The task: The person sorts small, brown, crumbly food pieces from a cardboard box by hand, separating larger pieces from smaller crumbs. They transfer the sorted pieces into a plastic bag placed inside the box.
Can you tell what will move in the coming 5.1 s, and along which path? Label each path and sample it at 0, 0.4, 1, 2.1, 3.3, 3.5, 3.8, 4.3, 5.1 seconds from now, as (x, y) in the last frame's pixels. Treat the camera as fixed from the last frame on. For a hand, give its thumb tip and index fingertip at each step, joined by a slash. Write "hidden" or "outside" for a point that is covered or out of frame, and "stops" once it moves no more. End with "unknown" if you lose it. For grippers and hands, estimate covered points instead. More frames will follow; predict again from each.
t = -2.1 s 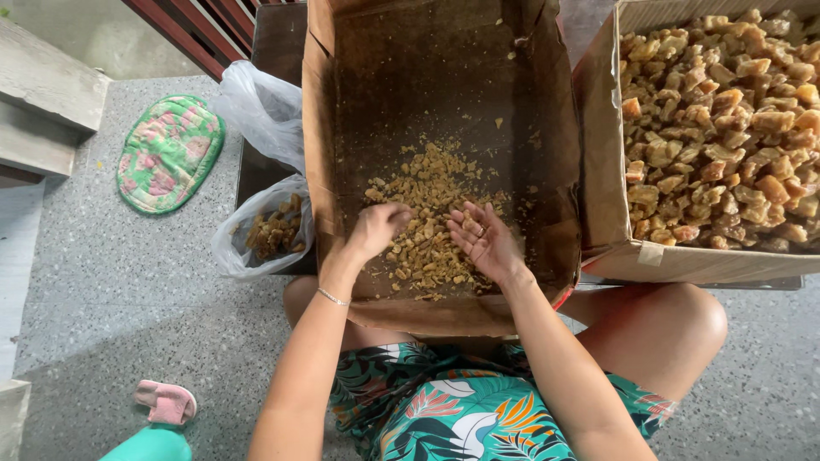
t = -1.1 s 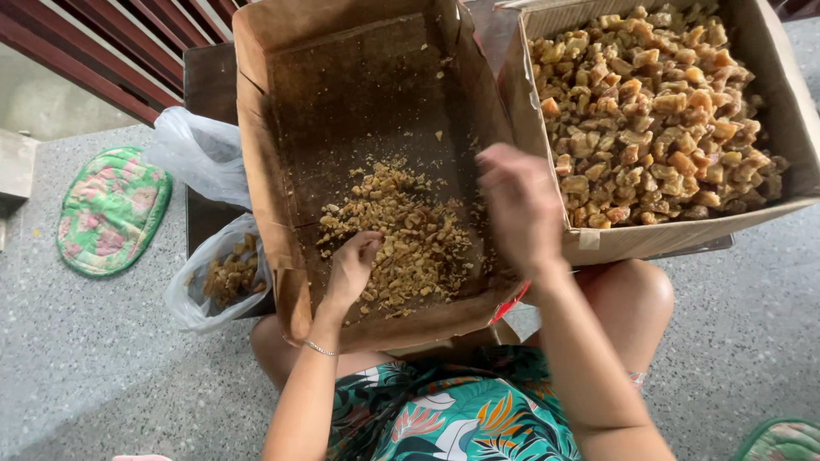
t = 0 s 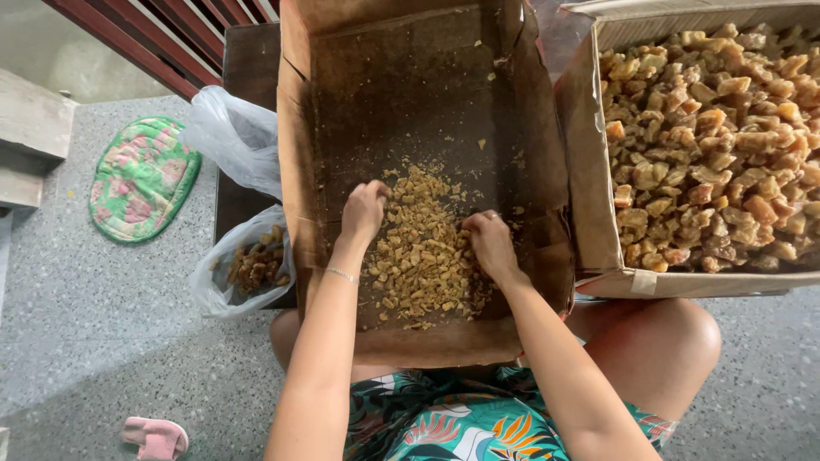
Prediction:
left hand: (385, 198)/(387, 194) (382, 193)/(390, 187) (396, 179)/(396, 175) (411, 236)/(414, 215) (363, 225)/(361, 214) (366, 225)/(368, 214) (393, 225)/(391, 221) (381, 232)/(387, 222) (402, 259)/(404, 257)
right hand: (472, 226)/(467, 222) (475, 224)/(474, 214) (472, 227)/(472, 214) (570, 195)/(562, 198) (542, 196)/(541, 189) (776, 161)/(767, 146) (655, 172)/(663, 156) (441, 263)/(433, 250) (465, 261)/(464, 240)

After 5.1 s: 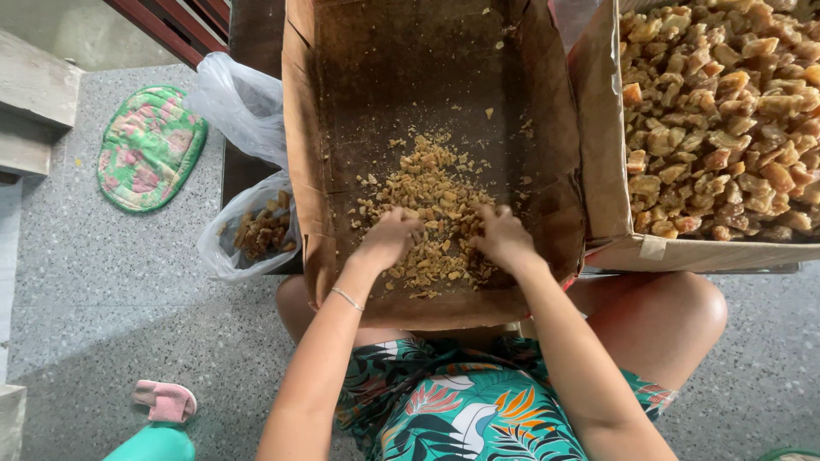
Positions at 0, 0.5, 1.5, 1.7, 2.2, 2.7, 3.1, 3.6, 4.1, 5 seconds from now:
pile of small brown crumbs: (430, 213) (432, 216) (426, 213) (425, 212) (425, 205) (429, 214) (426, 203) (422, 195) (425, 182) (425, 191)
left hand: (414, 228)/(415, 227) (409, 218)/(407, 217) (420, 225)/(422, 226) (444, 221)/(450, 207) (438, 249)/(450, 246) (381, 241)/(374, 241) (413, 240)/(399, 249) (447, 250)/(449, 252) (422, 204)/(405, 187) (422, 211)/(426, 198)
right hand: (476, 232)/(476, 212) (482, 199)/(473, 195) (460, 225)/(460, 215) (462, 211)/(458, 199) (790, 151)/(780, 144) (484, 279)/(497, 262) (441, 239)/(452, 235) (468, 244)/(480, 242) (425, 211)/(432, 190) (477, 199)/(464, 193)

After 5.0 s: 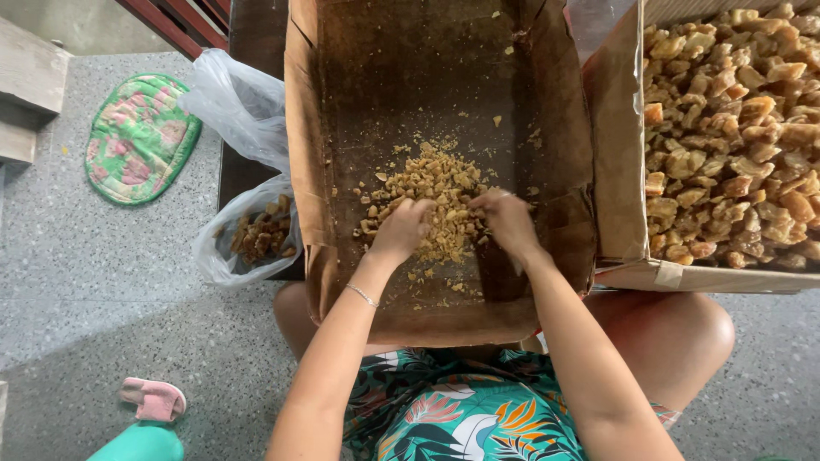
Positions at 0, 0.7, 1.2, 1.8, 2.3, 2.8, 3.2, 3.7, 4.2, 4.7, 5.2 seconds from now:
left hand: (429, 224)/(433, 209) (384, 211)/(385, 199) (424, 207)/(431, 175) (401, 178)/(403, 182) (406, 188)/(409, 179) (400, 189)/(399, 193) (387, 173)/(393, 164) (400, 167)/(393, 158) (420, 244)/(422, 234) (380, 205)/(396, 191) (370, 230)/(371, 220)
right hand: (485, 211)/(472, 204) (481, 207)/(481, 197) (508, 200)/(502, 189) (516, 152)/(509, 137) (483, 186)/(479, 174) (439, 191)/(439, 184) (485, 176)/(478, 162) (807, 177)/(792, 171) (458, 231)/(447, 205) (463, 213)/(453, 206) (470, 207)/(470, 208)

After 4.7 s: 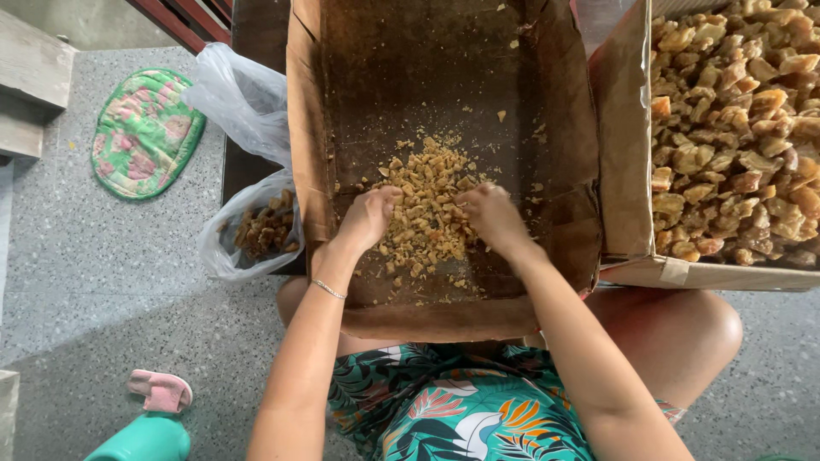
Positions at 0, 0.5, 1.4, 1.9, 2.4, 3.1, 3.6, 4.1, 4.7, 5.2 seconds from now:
left hand: (380, 200)/(397, 187) (370, 225)/(371, 216) (401, 246)/(412, 244) (435, 213)/(446, 204) (463, 225)/(474, 200) (390, 202)/(376, 183) (379, 195)/(393, 172) (358, 194)/(351, 166) (417, 207)/(417, 209) (405, 207)/(402, 205)
right hand: (464, 208)/(454, 202) (471, 203)/(472, 204) (475, 206)/(474, 207) (454, 209)/(447, 198) (806, 181)/(807, 176) (488, 193)/(486, 169) (495, 185)/(489, 175) (516, 142)/(499, 109) (521, 208)/(511, 176) (442, 224)/(437, 217)

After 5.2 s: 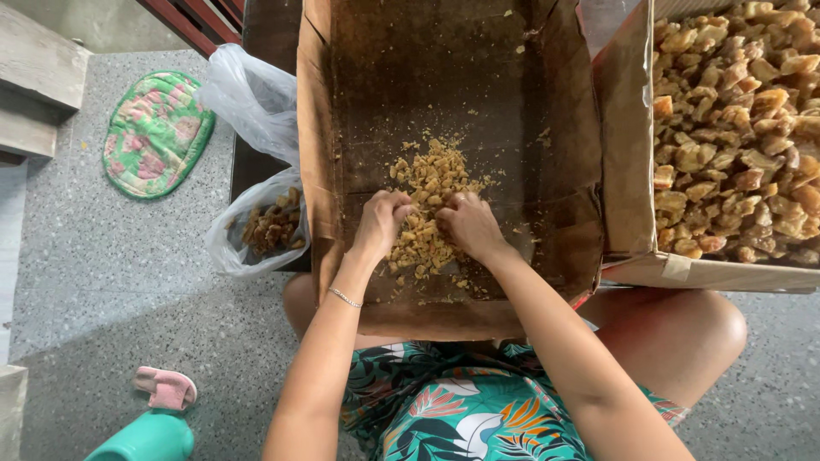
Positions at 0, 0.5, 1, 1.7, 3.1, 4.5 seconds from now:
left hand: (409, 203)/(406, 201) (411, 213)/(410, 216) (431, 230)/(440, 210) (410, 270)/(390, 274) (367, 151)/(363, 136) (369, 144)/(348, 126)
right hand: (445, 220)/(440, 214) (471, 218)/(464, 211) (448, 234)/(443, 226) unknown

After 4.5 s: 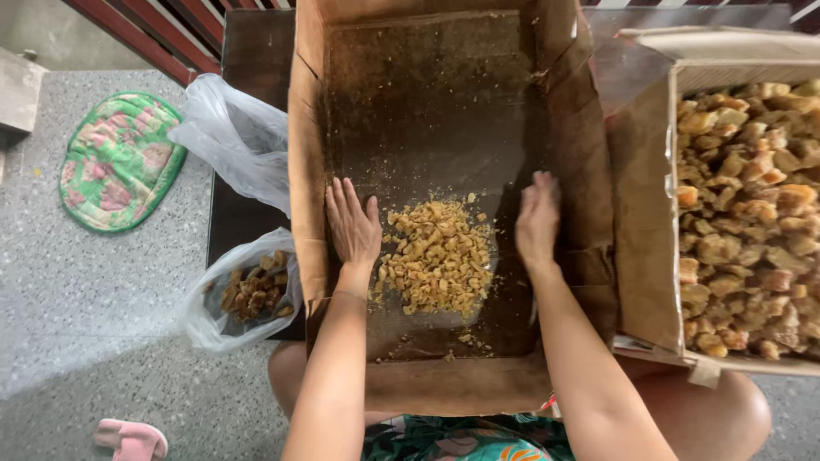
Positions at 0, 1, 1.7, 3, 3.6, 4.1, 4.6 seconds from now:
translucent white plastic bag: (237, 138) (237, 138) (237, 138) (237, 138) (228, 135) (162, 122) (351, 144)
pile of small brown crumbs: (436, 256) (439, 270) (440, 271) (438, 275) (425, 269) (438, 289) (438, 289)
left hand: (371, 197)/(347, 177) (422, 334)/(428, 341) (380, 355)/(376, 355) (259, 190)/(239, 169) (230, 173)/(194, 150) (97, 114)/(6, 54) (283, 144)/(268, 42)
right hand: (527, 185)/(531, 171) (470, 335)/(470, 338) (440, 356)/(434, 352) (478, 151)/(482, 136) (442, 300)/(429, 290) (447, 303)/(438, 290) outside

